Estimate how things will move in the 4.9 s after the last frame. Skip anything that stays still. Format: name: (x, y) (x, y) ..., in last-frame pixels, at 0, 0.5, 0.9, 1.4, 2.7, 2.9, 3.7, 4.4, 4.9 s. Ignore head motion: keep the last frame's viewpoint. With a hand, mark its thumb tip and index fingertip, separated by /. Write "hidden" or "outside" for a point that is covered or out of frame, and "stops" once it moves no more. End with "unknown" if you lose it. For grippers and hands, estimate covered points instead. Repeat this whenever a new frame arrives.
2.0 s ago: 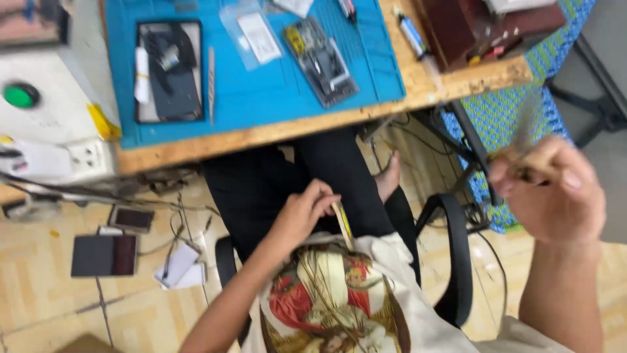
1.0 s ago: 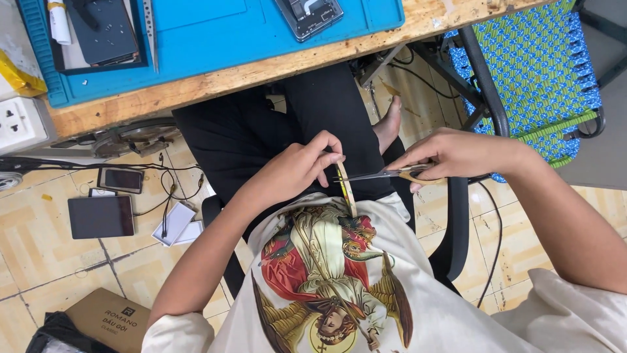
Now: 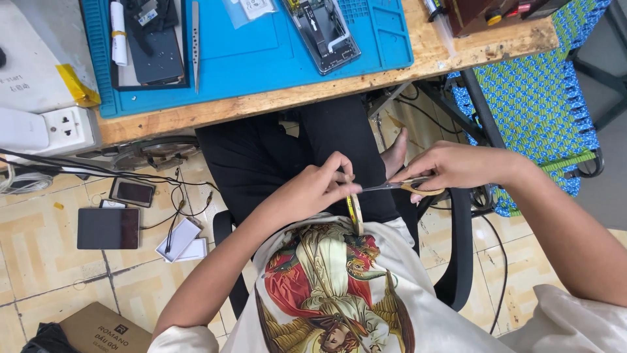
scissors with tan and black handles: (394, 185) (384, 186) (387, 186) (396, 183) (400, 192) (397, 191) (391, 190) (391, 152) (398, 39)
roll of thin tan tape: (354, 210) (352, 206) (351, 207) (354, 208) (347, 209) (348, 208) (348, 210) (332, 204) (296, 187)
short strip of tan tape: hidden hidden hidden hidden hidden hidden hidden (314, 189) (266, 175)
short strip of tan tape: hidden hidden hidden (355, 172) (339, 160) (345, 162) (342, 162) (303, 156) (242, 155)
left hand: (353, 189)/(350, 175) (353, 207)/(340, 177) (352, 206)/(341, 173) (359, 198)/(350, 178) (344, 188)/(349, 172) (345, 188)/(351, 177) (344, 190)/(347, 177) (329, 187)/(323, 169) (277, 185)/(265, 163)
right hand: (412, 202)/(388, 187) (405, 204)/(382, 189) (408, 204)/(386, 189) (416, 193)/(391, 183) (422, 205)/(393, 189) (418, 202)/(389, 188) (412, 194)/(383, 187) (411, 169)/(394, 147) (405, 55)/(413, 32)

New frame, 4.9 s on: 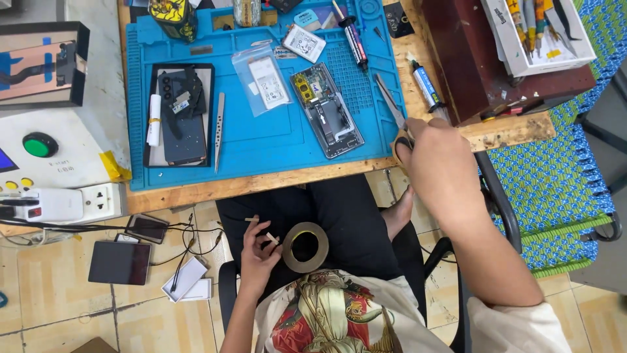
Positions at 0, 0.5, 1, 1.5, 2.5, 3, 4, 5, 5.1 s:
metal tweezers: (219, 130) (219, 130) (213, 97) (255, 124) (364, 193) (357, 185) (421, 97) (368, 94) (366, 95)
short strip of tan tape: (272, 238) (270, 221) (237, 236) (211, 241) (308, 212) (302, 207) (363, 116) (318, 119) (317, 119)
short strip of tan tape: (251, 219) (245, 239) (236, 271) hidden hidden hidden hidden hidden hidden
left hand: (282, 248)/(272, 227) (266, 232)/(255, 216) (226, 258)/(205, 248) (185, 264)/(170, 256) (301, 213)/(291, 199) (299, 203)/(291, 191) (314, 124)/(303, 99) (317, 139)/(330, 116) (314, 138)/(330, 116)
right hand: (403, 149)/(410, 130) (291, 147)/(292, 139) (198, 138)/(220, 121) (230, 135)/(221, 117) (354, 188)/(344, 191) (345, 180)/(334, 182) (402, 79)/(396, 88) (340, 78)/(338, 86) (339, 78)/(339, 87)

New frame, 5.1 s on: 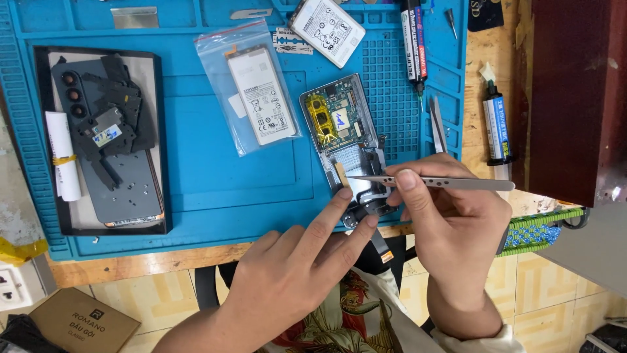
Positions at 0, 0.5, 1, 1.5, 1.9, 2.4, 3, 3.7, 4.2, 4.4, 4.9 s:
metal tweezers: (432, 182) (428, 182) (427, 180) (426, 181) (428, 186) (536, 184) (421, 131) (443, 140) (444, 138) (450, 145) outside
left hand: (344, 242)/(373, 219) (344, 242)/(372, 220) (346, 243)/(373, 218) (341, 237)/(373, 215) (332, 234)/(374, 206) (306, 235)/(377, 209) (309, 259)/(371, 243) (328, 262)/(370, 233) (343, 267)/(382, 233) (352, 277)/(375, 224) (348, 309)/(327, 238)
right hand: (403, 173)/(396, 175) (401, 171)/(395, 172) (398, 171)/(394, 174) (394, 171)/(392, 170) (412, 180)/(392, 190) (499, 179)/(488, 197) (370, 166)/(427, 176) (390, 167)/(444, 187) (394, 165)/(445, 183) (398, 162)/(448, 184) outside/(562, 250)

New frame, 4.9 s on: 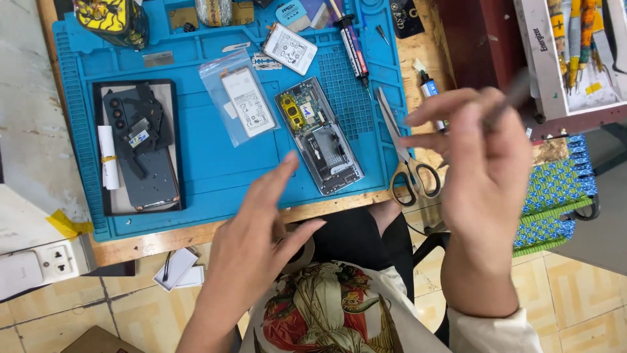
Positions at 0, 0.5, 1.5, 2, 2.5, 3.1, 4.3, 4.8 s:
metal tweezers: (485, 120) (405, 253) (406, 247) (428, 154) (378, 139) (372, 138) (375, 140) (376, 140)
short strip of tan tape: hidden (321, 268) (330, 270) (343, 148) (311, 135) (312, 133) (316, 136) (319, 136)
left hand: (318, 226)/(289, 159) (301, 271)/(270, 235) (307, 271)/(284, 251) (304, 171)/(295, 147) (312, 185)/(321, 166) (314, 187)/(321, 164) (307, 149)/(298, 118) (324, 116)/(320, 109)
right hand: (456, 115)/(434, 133) (405, 261)/(377, 246) (391, 252)/(374, 247) (403, 143)/(392, 154) (352, 131)/(347, 136) (346, 128)/(343, 134) (349, 128)/(345, 136) (351, 130)/(347, 137)

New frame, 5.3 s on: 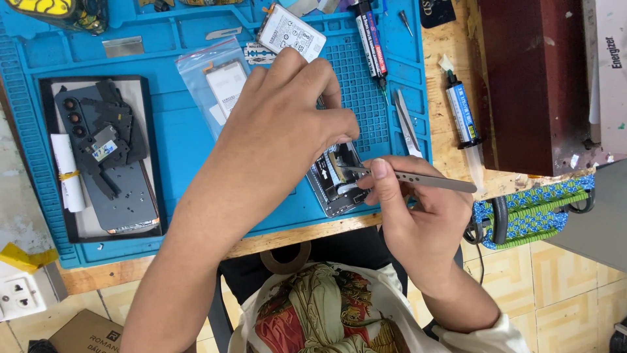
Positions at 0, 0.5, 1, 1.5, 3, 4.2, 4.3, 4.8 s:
metal tweezers: (409, 177) (410, 174) (405, 172) (406, 172) (377, 134) (386, 145) (392, 148) (450, 287)
short strip of tan tape: (337, 167) (341, 168) (339, 171) (292, 186) stops
left hand: (344, 141)/(339, 138) (350, 139)/(348, 136) (353, 139)/(349, 137) (281, 99)/(270, 93) (308, 177)/(314, 176) (313, 186)/(311, 182) (314, 196)/(317, 193) (307, 207)/(319, 205)
right hand: (378, 164)/(369, 170) (379, 160)/(371, 166) (376, 159)/(369, 163) (376, 160)/(367, 161) (337, 158)/(374, 161) (346, 164)/(387, 176) (356, 170)/(398, 185) (406, 276)/(438, 301)

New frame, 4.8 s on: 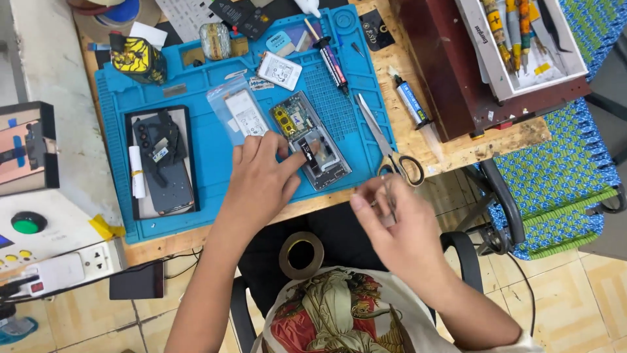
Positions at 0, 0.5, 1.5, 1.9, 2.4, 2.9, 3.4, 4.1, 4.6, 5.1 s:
metal tweezers: (389, 198) (389, 185) (389, 153) (356, 192) (345, 195) (339, 188) stops
opened phone with exposed circuit board: (311, 140) (305, 141) (277, 173) (280, 178) stops
left hand: (290, 166)/(299, 165) (263, 176)/(288, 152) (290, 192)/(273, 185) (295, 183)/(292, 179) (297, 177)/(291, 169) (286, 172)/(295, 154) (300, 175)/(295, 154) (295, 174)/(291, 173) (294, 174)/(289, 174) (294, 181)/(281, 173)
right hand: (356, 195)/(383, 211) (306, 187)/(331, 181) (349, 156)/(360, 161) (345, 194)/(341, 194) (322, 198)/(324, 184) (311, 182)/(316, 173) stops

